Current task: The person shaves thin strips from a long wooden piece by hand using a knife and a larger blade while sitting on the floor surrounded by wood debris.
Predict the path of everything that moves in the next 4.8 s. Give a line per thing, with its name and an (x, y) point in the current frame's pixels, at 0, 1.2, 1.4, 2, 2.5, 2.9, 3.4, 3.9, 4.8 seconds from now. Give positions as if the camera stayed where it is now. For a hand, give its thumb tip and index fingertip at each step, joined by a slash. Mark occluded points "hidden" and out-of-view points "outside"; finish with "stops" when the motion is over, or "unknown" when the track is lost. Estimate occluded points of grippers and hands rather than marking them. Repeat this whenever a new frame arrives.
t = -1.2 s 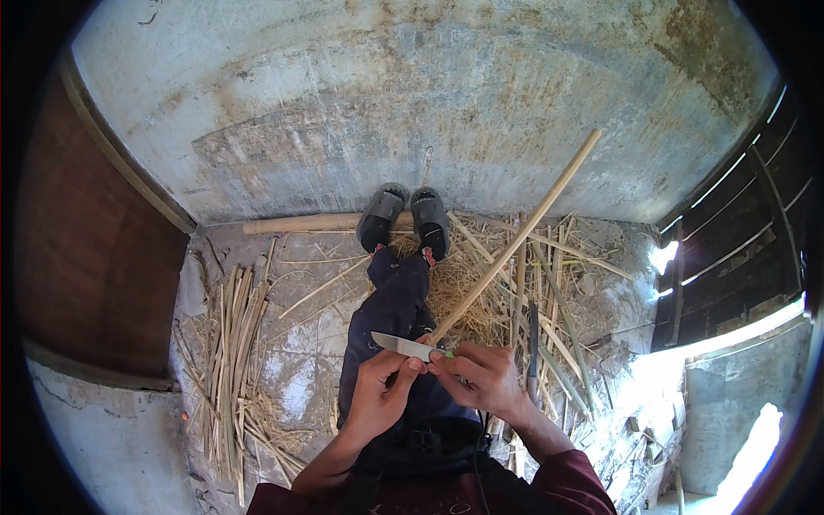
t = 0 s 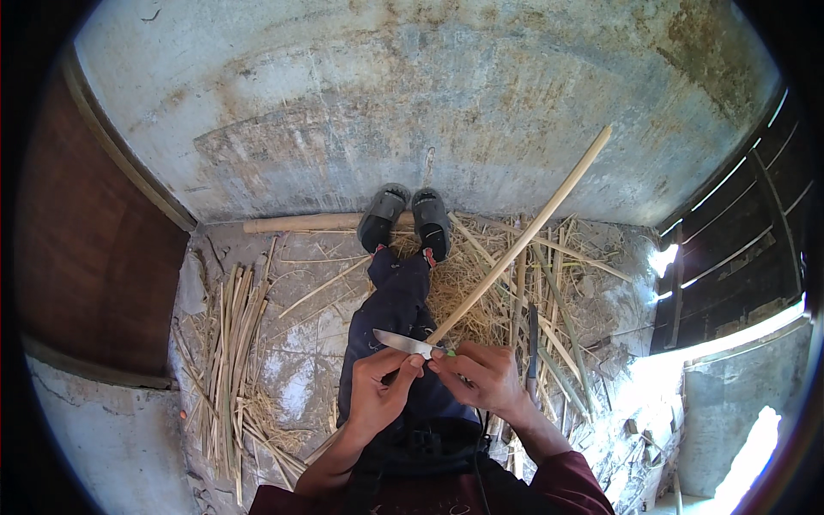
long bamboo strip: (480, 290) (483, 290) (482, 291) (481, 291) (483, 295) (481, 295) (482, 299) (459, 280) (464, 286)
small knife with green handle: (418, 348) (421, 346) (420, 344) (420, 346) (419, 345) (421, 343) (430, 344) (572, 271) (424, 345)
left hand: (418, 355)/(423, 364) (421, 356)/(422, 357) (418, 352)/(420, 359) (422, 354)/(426, 352) (417, 354)/(419, 355) (421, 353)/(418, 349) (428, 356)/(425, 349) (396, 360)/(397, 354) (418, 365)/(410, 349)
right hand: (436, 367)/(436, 359) (437, 366)/(437, 358) (439, 367)/(434, 358) (434, 366)/(441, 364) (434, 364)/(442, 365) (437, 362)/(442, 361) (448, 359)/(452, 354) (564, 291)/(566, 296) (436, 362)/(439, 353)

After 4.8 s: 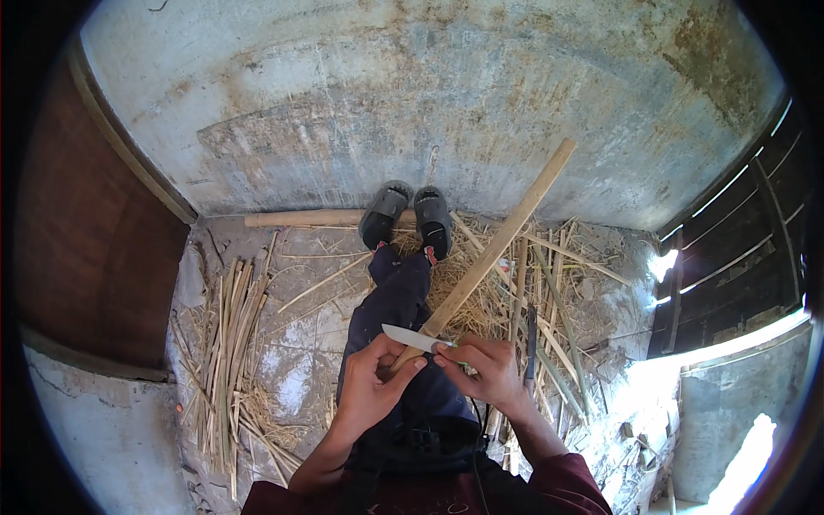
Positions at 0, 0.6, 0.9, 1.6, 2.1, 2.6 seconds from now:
small knife with green handle: (425, 342) (455, 326) (455, 330) (427, 347) (506, 296) (431, 339)
left hand: (418, 362)/(411, 346) (422, 372)/(415, 357) (420, 370)/(419, 363) (419, 361)/(423, 374) (407, 364)/(418, 356) (422, 368)/(424, 355)
right hand: (437, 360)/(440, 351) (467, 339)/(474, 340) (467, 342)/(475, 343) (442, 360)/(448, 356) (501, 317)/(506, 320) (445, 354)/(449, 352)

